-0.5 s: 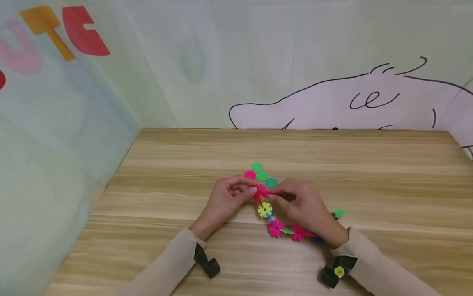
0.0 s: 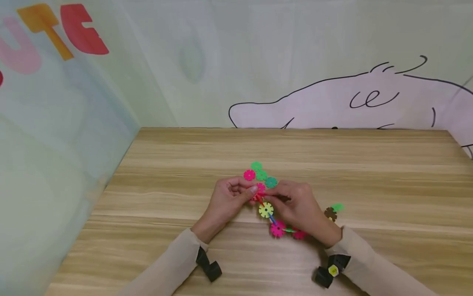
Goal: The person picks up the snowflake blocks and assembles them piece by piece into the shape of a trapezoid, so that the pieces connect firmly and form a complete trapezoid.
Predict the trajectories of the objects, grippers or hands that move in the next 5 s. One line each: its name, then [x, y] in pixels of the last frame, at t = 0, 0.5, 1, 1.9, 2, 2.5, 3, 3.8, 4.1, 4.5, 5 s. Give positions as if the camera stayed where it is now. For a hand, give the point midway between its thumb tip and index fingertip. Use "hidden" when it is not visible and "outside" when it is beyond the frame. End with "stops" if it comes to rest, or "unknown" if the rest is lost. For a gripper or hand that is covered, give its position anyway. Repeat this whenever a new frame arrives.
multicolored snowflake block chain: [278, 229] [275, 227] [276, 227] [276, 230] [276, 231] [275, 233] [273, 230] [264, 223] [264, 222] [266, 222] [268, 221]
pink snowflake block: [261, 196] [261, 194] [262, 195] [263, 195] [263, 196] [262, 196] [260, 192] [255, 186] stops
teal snowflake block: [271, 182] [271, 182] [274, 184] [274, 197] [273, 198] [271, 198] [269, 197] [261, 192] stops
light green snowflake block: [261, 174] [261, 174] [261, 174] [261, 174] [261, 174] [261, 174] [261, 174] [260, 172] [275, 173] [271, 191] [271, 189]
right hand: [254, 197] [261, 185] [265, 183] [262, 197] [262, 197] [261, 196] [260, 196] [252, 174] [264, 172] [265, 191] [263, 188]

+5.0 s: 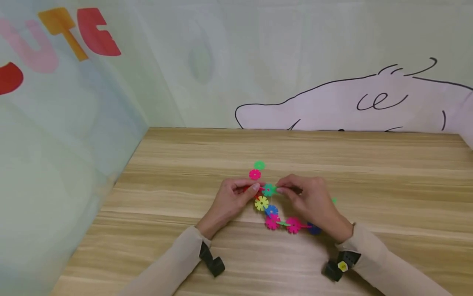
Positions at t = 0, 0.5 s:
multicolored snowflake block chain: [273, 222] [284, 218]

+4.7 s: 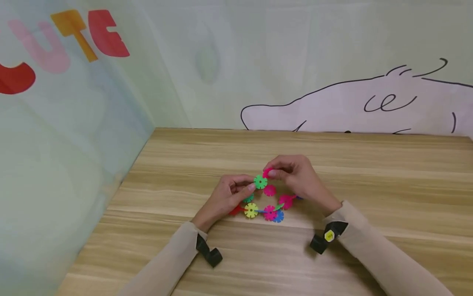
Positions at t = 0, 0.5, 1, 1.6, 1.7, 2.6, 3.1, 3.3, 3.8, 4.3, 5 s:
teal snowflake block: [248, 198] [248, 201] [247, 199] [245, 199] [245, 199] [245, 200] [245, 201] [244, 200] [243, 200] [241, 198] [240, 203]
light green snowflake block: [260, 182] [259, 186] [258, 182] [257, 180] [257, 180] [256, 182] [256, 184] [255, 183] [253, 184] [251, 181] [250, 187]
pink snowflake block: [268, 173] [267, 177] [266, 174] [264, 173] [264, 173] [262, 175] [262, 175] [261, 175] [259, 176] [256, 173] hidden
pink snowflake block: [270, 190] [270, 190] [270, 190] [270, 190] [270, 189] [274, 162] [268, 167] [267, 168] [265, 169] [262, 165] [258, 169]
blue snowflake block: [278, 216] [278, 216] [278, 216] [278, 216] [278, 216] [278, 216] [278, 216] [278, 216] [278, 216] [278, 216] [290, 210]
left hand: [249, 185] [249, 189] [247, 183] [248, 178] [249, 179] [248, 179] [249, 180] [249, 180] [247, 180] [245, 176] [245, 176]
right hand: [258, 173] [257, 178] [257, 170] [262, 191] [262, 190] [262, 162] [259, 165] [258, 167] [255, 169] [279, 182] [276, 209]

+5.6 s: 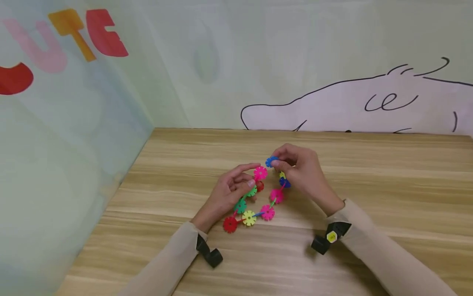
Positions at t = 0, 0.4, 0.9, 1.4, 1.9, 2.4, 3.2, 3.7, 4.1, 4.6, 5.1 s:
multicolored snowflake block chain: [268, 213] [267, 214] [263, 221] [261, 223] [259, 225] [257, 228] [255, 232] stops
teal snowflake block: [240, 206] [240, 206] [238, 209] [235, 210] [231, 212] [229, 214] [226, 221] stops
light green snowflake block: [251, 191] [251, 191] [250, 195] [246, 195] [241, 197] [240, 199] [238, 205] stops
pink snowflake block: [260, 173] [260, 174] [261, 180] [258, 179] [253, 180] [252, 183] [252, 190] stops
blue snowflake block: [272, 162] [270, 165] [267, 171] [263, 169] [259, 171] [258, 174] [257, 178] [257, 179] [257, 180] [256, 182] [253, 178]
red snowflake block: [259, 187] [259, 187] [259, 187] [259, 187] [256, 189] [273, 164] [269, 164] [266, 169] [263, 174] [260, 176] [258, 171]
right hand: [263, 162] [261, 164] [257, 171] [255, 169] [253, 188] [265, 164] [262, 161] [258, 167] [254, 170] [252, 171] [267, 173]

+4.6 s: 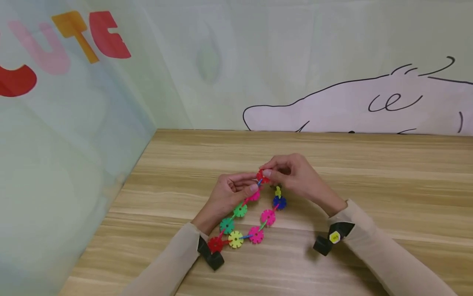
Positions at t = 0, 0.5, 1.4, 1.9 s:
multicolored snowflake block chain: [256, 235] [257, 235] [259, 247] [257, 247]
right hand: [254, 173] [270, 174] [255, 192] [253, 192]

